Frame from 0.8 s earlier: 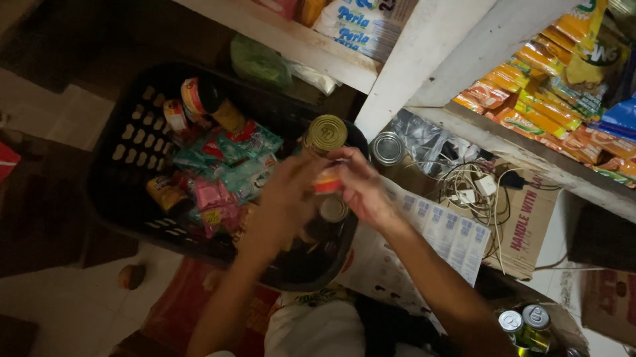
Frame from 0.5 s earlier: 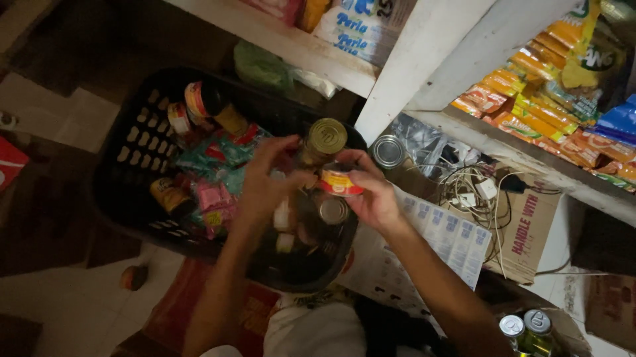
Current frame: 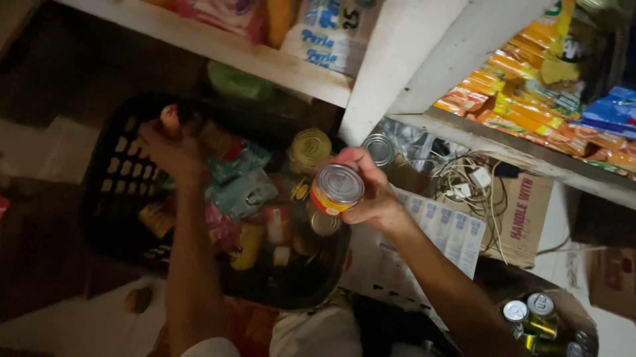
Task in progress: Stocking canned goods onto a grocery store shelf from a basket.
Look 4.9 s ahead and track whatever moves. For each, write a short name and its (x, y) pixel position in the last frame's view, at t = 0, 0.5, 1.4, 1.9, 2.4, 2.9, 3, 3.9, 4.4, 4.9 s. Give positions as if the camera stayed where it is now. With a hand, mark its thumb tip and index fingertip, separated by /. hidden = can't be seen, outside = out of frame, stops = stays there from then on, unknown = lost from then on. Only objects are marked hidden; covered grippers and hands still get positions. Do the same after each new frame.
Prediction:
small red and yellow can: (337, 189) (352, 179) (415, 179) (436, 179) (456, 179) (453, 180) (453, 181) (450, 182) (441, 188) (436, 181)
small red and yellow can marked 40: (176, 119) (214, 131) (405, 166) (424, 181) (453, 188) (459, 194) (464, 198) (456, 199) (433, 204) (425, 202)
left hand: (186, 121)/(158, 122) (229, 146)/(196, 129) (383, 208)/(357, 179) (396, 218)/(386, 149) (415, 223)/(399, 158) (422, 227)/(399, 157) (424, 229)/(401, 159) (406, 205)/(405, 167) (381, 163)/(425, 192) (384, 169)/(422, 216)
right hand: (349, 217)/(339, 159) (376, 206)/(360, 151) (411, 214)/(426, 152) (433, 216)/(454, 162) (471, 209)/(478, 177) (469, 218)/(475, 183) (460, 219)/(470, 185) (480, 205)/(471, 184) (475, 213)/(457, 185) (449, 199)/(448, 181)

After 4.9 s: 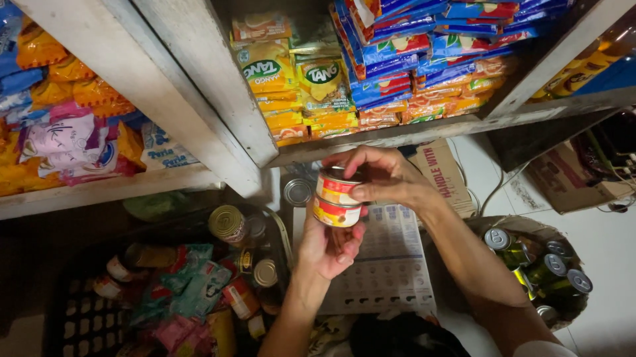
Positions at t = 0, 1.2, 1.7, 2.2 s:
small red and yellow can: (340, 185) (353, 189) (361, 194) (372, 198)
small red and yellow can marked 40: (336, 209) (341, 212) (347, 216) (355, 218)
left hand: (311, 192)/(361, 212) (363, 236)/(318, 198) (375, 232)/(324, 201) (379, 236)/(333, 201)
right hand: (357, 194)/(350, 179) (376, 209)/(367, 177) (391, 210)/(372, 182) (398, 220)/(384, 179)

